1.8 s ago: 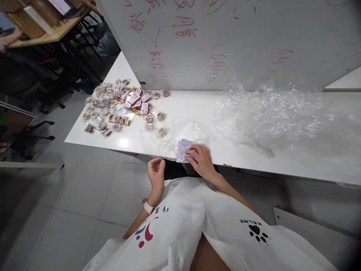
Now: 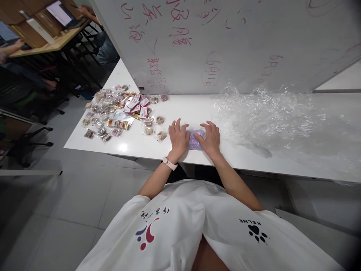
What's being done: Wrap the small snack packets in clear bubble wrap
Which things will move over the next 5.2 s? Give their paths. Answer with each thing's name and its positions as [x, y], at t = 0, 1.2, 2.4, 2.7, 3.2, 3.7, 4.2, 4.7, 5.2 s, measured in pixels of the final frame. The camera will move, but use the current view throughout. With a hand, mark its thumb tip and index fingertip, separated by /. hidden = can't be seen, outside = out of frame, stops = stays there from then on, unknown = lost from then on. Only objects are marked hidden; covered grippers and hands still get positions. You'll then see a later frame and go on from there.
flat purple packet: [196, 139] hidden [345, 82] stops
clear plastic wrap sheet: [196, 135] hidden [348, 80] [348, 80] [348, 80] [348, 80] hidden hidden hidden
clear plastic wrap sheet: hidden hidden hidden [198, 144] [193, 141] [198, 143] [180, 141] [185, 137] [185, 137]
heap of clear plastic wrap: [274, 120] [274, 120] [274, 120] [274, 120] [276, 121] [283, 124] stops
left hand: [189, 131]/[188, 126] [189, 145]/[190, 139] [186, 135]/[193, 138] [185, 143]/[179, 133] [180, 142]/[174, 132] [179, 132]/[176, 123] [163, 137]/[155, 130] [154, 142]/[150, 134] [164, 135]/[163, 129]

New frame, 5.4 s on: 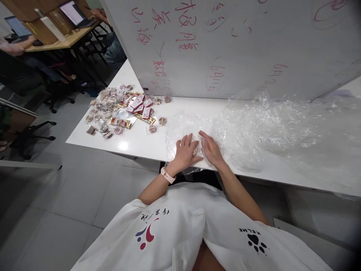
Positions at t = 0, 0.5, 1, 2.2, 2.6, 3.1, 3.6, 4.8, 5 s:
clear plastic wrap sheet: [191, 135] [200, 137] [196, 138] [202, 130] [196, 132] [198, 136] [198, 133] [198, 140] [204, 140]
small tan snack packet: [166, 138] [179, 143] [191, 148] hidden [188, 141] [192, 147] [193, 139] [186, 147] [196, 149]
heap of clear plastic wrap: [288, 132] [303, 133] stops
left hand: [201, 154]/[198, 142] [201, 156]/[198, 144] [183, 176]/[183, 156] [190, 150]/[193, 141] [185, 140]/[184, 144] [193, 156]/[194, 148] [192, 136]/[188, 144] [181, 143]/[175, 136] [196, 148]/[195, 137]
right hand: [203, 141]/[199, 131] [257, 145]/[258, 138] [209, 171]/[207, 164] [240, 122]/[253, 110] [200, 147]/[197, 140] [211, 142]/[211, 143] [208, 141]/[204, 136] [194, 153]/[192, 146] [197, 153]/[194, 148]

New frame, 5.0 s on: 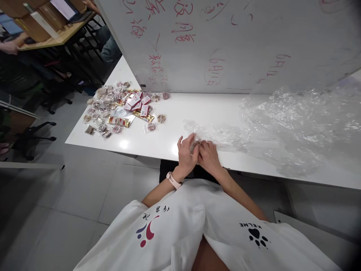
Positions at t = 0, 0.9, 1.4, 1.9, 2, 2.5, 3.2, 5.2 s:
clear plastic wrap sheet: [203, 137] [206, 138] [208, 137] [190, 142] [190, 142] [200, 148] [204, 139] [204, 141]
small tan snack packet: [196, 146] hidden hidden hidden hidden [199, 158] [202, 141] [202, 142]
left hand: [195, 146]/[194, 134] [201, 153]/[212, 149] [206, 154]/[211, 150] [198, 160]/[203, 155] [197, 161]/[201, 156] [195, 162]/[198, 151] [203, 136]/[197, 135] [207, 142]/[203, 137]
right hand: [196, 150]/[194, 145] [230, 142]/[226, 143] [212, 142]/[214, 143] [199, 158]/[193, 152] [198, 159]/[193, 153] [199, 164]/[195, 152] [206, 138]/[209, 135] unknown

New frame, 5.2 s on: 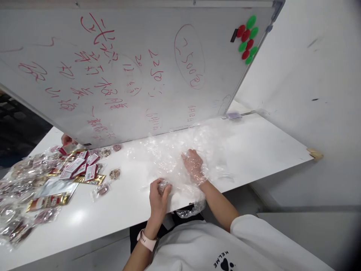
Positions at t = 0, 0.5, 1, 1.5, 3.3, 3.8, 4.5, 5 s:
clear plastic wrap sheet: [164, 187] [130, 204] [154, 176] [128, 193] [229, 119] hidden hidden hidden
small tan snack packet: [163, 187] [130, 204] [152, 177] [132, 196] hidden hidden hidden hidden
heap of clear plastic wrap: hidden [168, 166] [178, 158] [183, 155] stops
left hand: [167, 185]/[163, 181] [137, 196]/[123, 198] [165, 175]/[157, 169] [139, 194]/[122, 186] unknown

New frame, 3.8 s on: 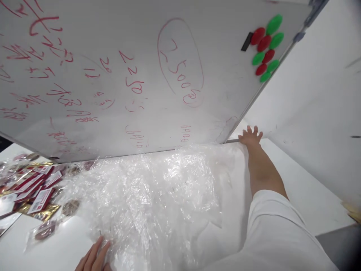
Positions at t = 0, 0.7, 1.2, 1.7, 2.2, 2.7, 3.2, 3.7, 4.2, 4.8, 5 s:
small tan snack packet: [71, 208] [71, 208] [71, 208] [71, 208] [71, 208] [71, 208] [71, 208] [71, 208] [71, 208] [90, 194] [91, 191]
small pink snack packet: [45, 231] [45, 231] [45, 231] [45, 231] [45, 231] [45, 231] [45, 231] [45, 231] [56, 229] hidden hidden
clear plastic wrap sheet: hidden hidden [116, 251] [108, 242] [108, 254] hidden outside outside outside stops
heap of clear plastic wrap: [155, 199] [155, 199] [155, 199] [189, 175] [178, 218] stops
right hand: [242, 134]/[244, 132] [211, 226]/[206, 218] outside/[158, 253] [187, 209]/[193, 195] outside/[127, 246] outside outside [98, 268]/[103, 251] [110, 243]/[113, 221] stops

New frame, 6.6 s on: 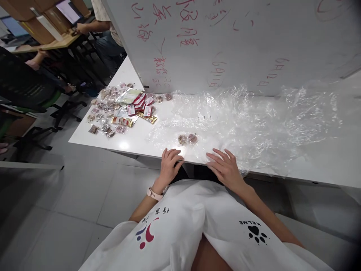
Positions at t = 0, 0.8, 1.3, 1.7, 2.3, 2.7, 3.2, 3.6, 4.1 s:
small tan snack packet: [182, 140] [176, 149] [176, 157] [179, 150] [180, 151] [177, 151] [177, 150] [175, 151] hidden
small pink snack packet: [192, 139] [192, 139] [192, 158] [192, 149] [191, 150] hidden hidden hidden hidden
clear plastic wrap sheet: [195, 139] [184, 142] [187, 147] [186, 146] [186, 147] [183, 147] [180, 146] [180, 148] [191, 150]
left hand: [182, 161]/[183, 159] [176, 157]/[176, 146] [178, 159]/[177, 151] [180, 153]/[179, 145] [178, 144]/[176, 140] [180, 164]/[179, 169] [152, 150]/[149, 156] [161, 154]/[159, 156] [185, 158]/[186, 146]
right hand: [212, 166]/[206, 165] [183, 138]/[181, 131] [197, 158]/[191, 153] [195, 142]/[196, 141] [194, 144]/[194, 138] [183, 155]/[179, 148] [184, 154]/[178, 147] [184, 154]/[178, 147] [188, 154]/[180, 146]

